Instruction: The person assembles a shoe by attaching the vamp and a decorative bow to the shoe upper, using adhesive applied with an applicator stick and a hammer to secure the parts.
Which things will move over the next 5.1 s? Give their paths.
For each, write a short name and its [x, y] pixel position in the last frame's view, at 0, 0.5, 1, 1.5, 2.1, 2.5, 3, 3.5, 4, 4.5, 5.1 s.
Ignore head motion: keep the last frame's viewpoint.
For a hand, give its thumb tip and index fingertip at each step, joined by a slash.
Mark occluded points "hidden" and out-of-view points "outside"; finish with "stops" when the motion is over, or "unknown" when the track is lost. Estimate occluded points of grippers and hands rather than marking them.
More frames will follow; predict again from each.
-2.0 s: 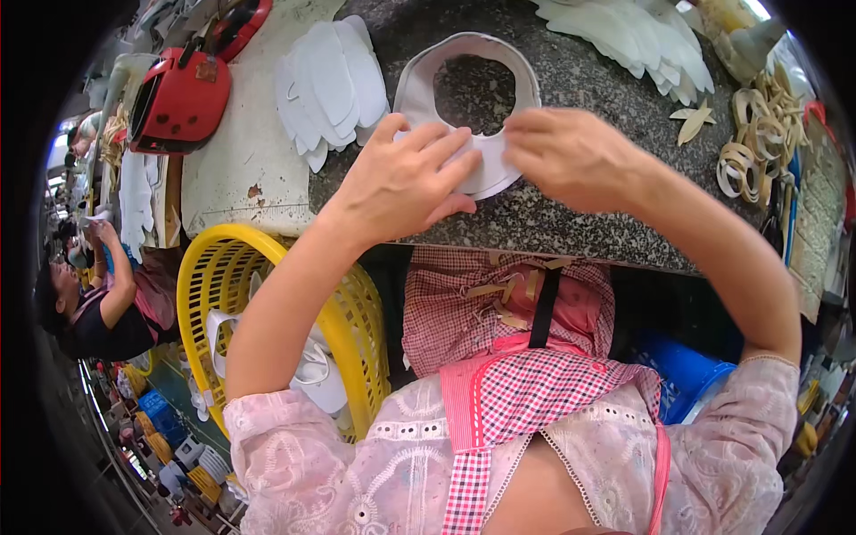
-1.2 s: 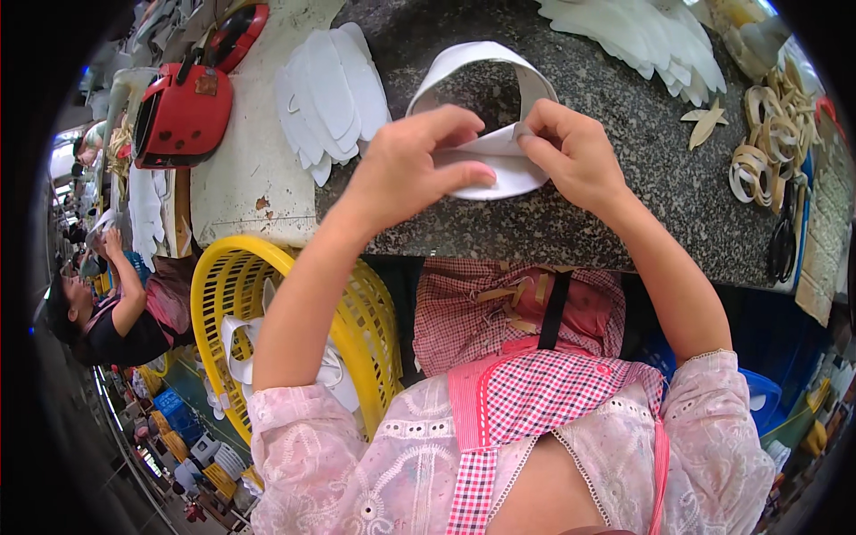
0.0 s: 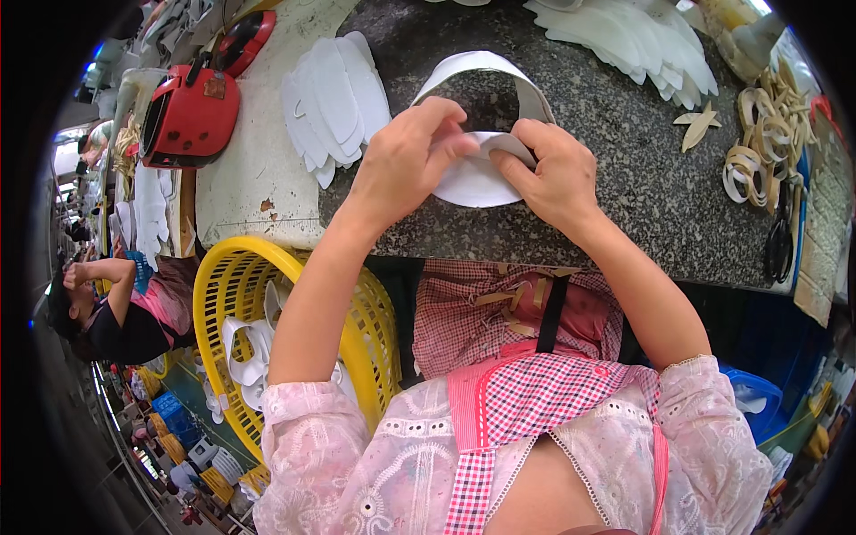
white shoe upper with rhinestone bow: [481, 130] [481, 133] [478, 132] [474, 135] [492, 145] [508, 170] [510, 172] [492, 165] [497, 162] [486, 158] [484, 162]
left hand: [467, 145]/[457, 129] [436, 145]/[446, 136] [441, 157]/[442, 140] [425, 163]/[423, 151] [456, 190]/[471, 171] [484, 233]/[497, 206] [495, 308]/[517, 227] [423, 234]/[447, 199] [449, 223]/[468, 202] [454, 225]/[463, 213] [465, 229]/[468, 209]
right hand: [500, 156]/[517, 152] [494, 168]/[511, 157] [495, 172]/[489, 154] [496, 175]/[484, 159] [533, 182]/[514, 162] [569, 219]/[540, 197] [590, 231]/[565, 208] [516, 292]/[494, 195] [518, 231]/[493, 174] [494, 219]/[471, 184] [486, 220]/[445, 192]

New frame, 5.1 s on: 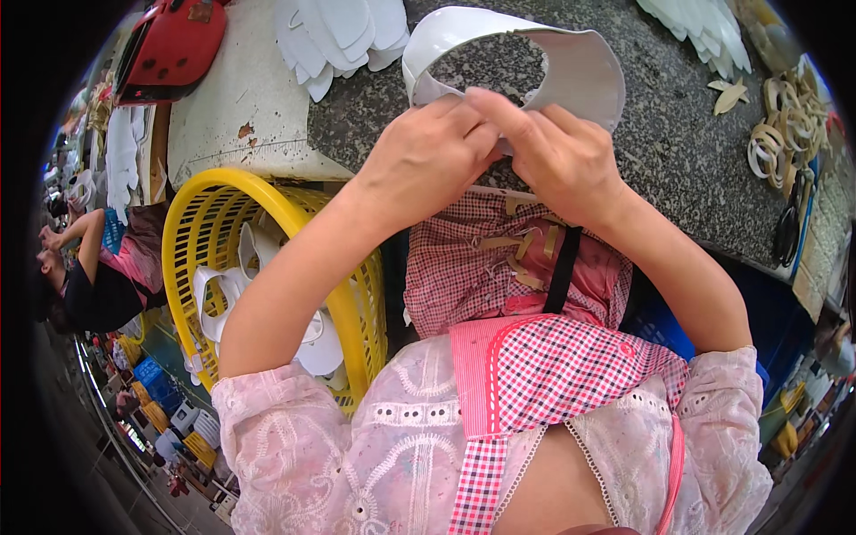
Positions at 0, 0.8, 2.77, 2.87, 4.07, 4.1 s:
white shoe upper with rhinestone bow: [515, 80] [508, 77] [668, 138] [675, 144] outside [586, 12]
left hand: [482, 155]/[489, 131] [480, 119]/[478, 114] [566, 44]/[578, 32] [582, 48]/[585, 47] [581, 45]/[582, 25] [605, 74]/[609, 62]
right hand: [511, 144]/[472, 104] [501, 130]/[494, 62] [727, 164]/[700, 114] [754, 147]/[715, 111] [599, 72]/[589, 44] [598, 86]/[588, 63]

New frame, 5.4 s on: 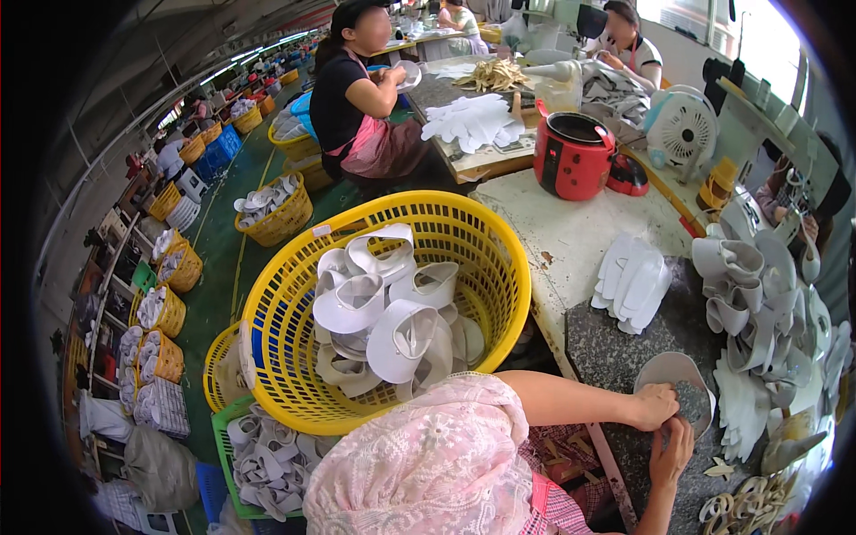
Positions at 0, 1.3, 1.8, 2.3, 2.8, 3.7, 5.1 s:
white shoe upper with rhinestone bow: [675, 393] [675, 394] [674, 393] [675, 394] [675, 391] [666, 411] [662, 412]
left hand: [662, 418]/[664, 413] [650, 424]/[652, 420] [651, 420]/[652, 418] [651, 425]/[651, 418] [662, 411]/[662, 405] [644, 436]/[653, 427] [630, 422]/[650, 421]
right hand: [667, 428]/[674, 420] [658, 433]/[659, 427] [660, 434]/[661, 428] [660, 434]/[660, 428] [657, 433]/[659, 430] [651, 448]/[653, 439] [648, 457]/[664, 430]

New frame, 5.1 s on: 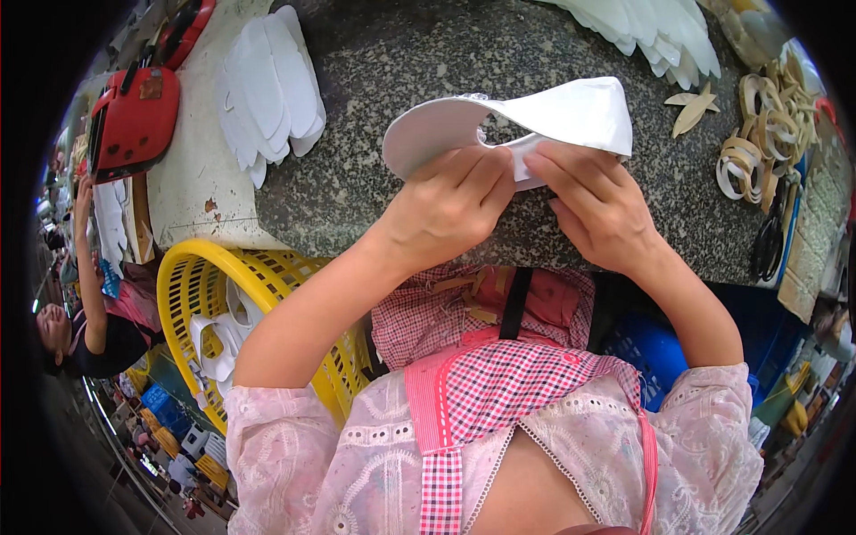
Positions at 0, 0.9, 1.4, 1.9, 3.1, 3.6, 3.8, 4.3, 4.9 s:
white shoe upper with rhinestone bow: [508, 131] [496, 121] [520, 100] [504, 194] [792, 282] [701, 417] hidden hidden hidden
left hand: [482, 194]/[505, 162] [427, 234]/[445, 189] [433, 139]/[457, 111] [412, 87]/[436, 96] [574, 67]/[566, 71] [598, 125]/[597, 130] [545, 64]/[549, 52] unknown
right hand: [565, 201]/[540, 159] [577, 187]/[555, 150] [583, 163]/[579, 144] [625, 220]/[575, 178] [811, 346]/[828, 321] [729, 423]/[734, 427] [766, 356]/[771, 354] unknown

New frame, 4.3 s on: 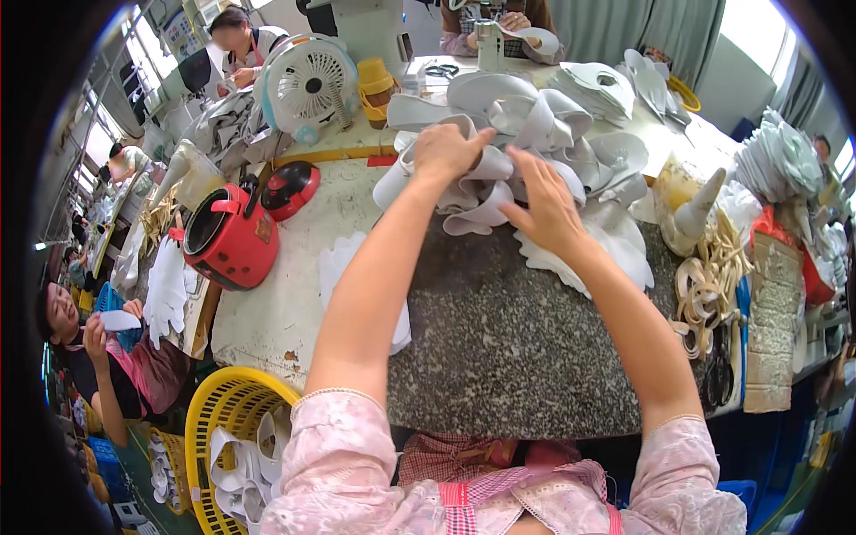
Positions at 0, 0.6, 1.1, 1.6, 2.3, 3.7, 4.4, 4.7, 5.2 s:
plain white shoe upper: [417, 163] [420, 183] [345, 186] [492, 335] [507, 366] [531, 381] stops
left hand: [474, 135]/[459, 142] [409, 150]/[416, 156] [288, 176]/[304, 169] [451, 328]/[473, 304] [463, 387]/[486, 377] [506, 385]/[518, 372] [515, 378]/[518, 371] [482, 331]/[483, 324] [518, 372]/[523, 365]
right hand: [501, 203]/[511, 150] [479, 219]/[463, 191] [435, 265]/[436, 197] [521, 327]/[514, 328] [531, 376]/[528, 346] [527, 391]/[544, 389] [526, 392]/[542, 388] [534, 384]/[543, 380] [530, 384]/[548, 382]

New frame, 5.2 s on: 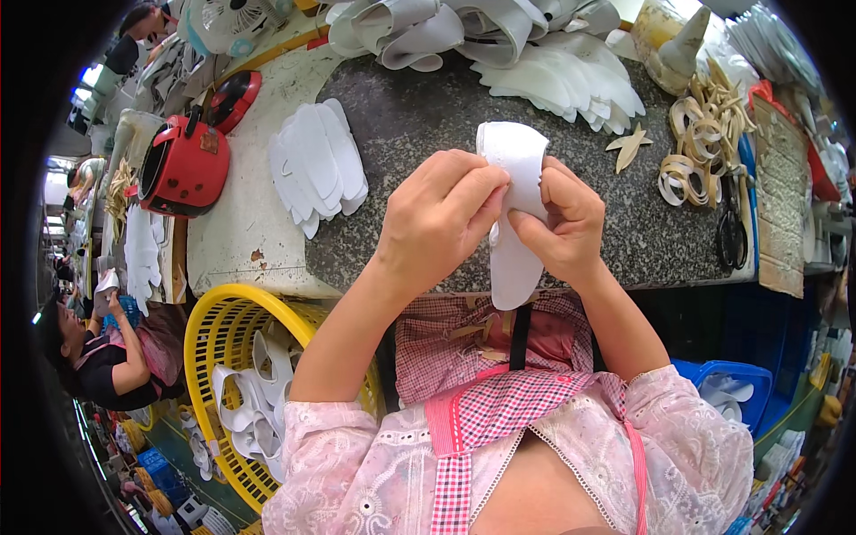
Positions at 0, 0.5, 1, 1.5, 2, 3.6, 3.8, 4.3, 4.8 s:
plain white shoe upper: [514, 211] [514, 211] [526, 163] [493, 162] [480, 179] [487, 174] stops
coiled strip of tan tape: [677, 179] [677, 179] [677, 179] [677, 179] [677, 179] [568, 125] [551, 134] [557, 132] [575, 134]
left hand: [496, 195]/[500, 181] [418, 137]/[421, 139] [518, 355]/[498, 343] [500, 363]/[508, 347] [487, 236]/[485, 183] [572, 149]/[569, 140] [554, 159]/[555, 143] [530, 152]/[532, 145] [514, 150]/[513, 137]
right hand: [516, 215]/[539, 210] [520, 213]/[537, 204] [537, 142]/[522, 114] [524, 128]/[509, 118] [505, 153]/[509, 138] [612, 156]/[615, 145] [574, 155]/[576, 143] [581, 162]/[587, 153] [583, 166]/[591, 148]

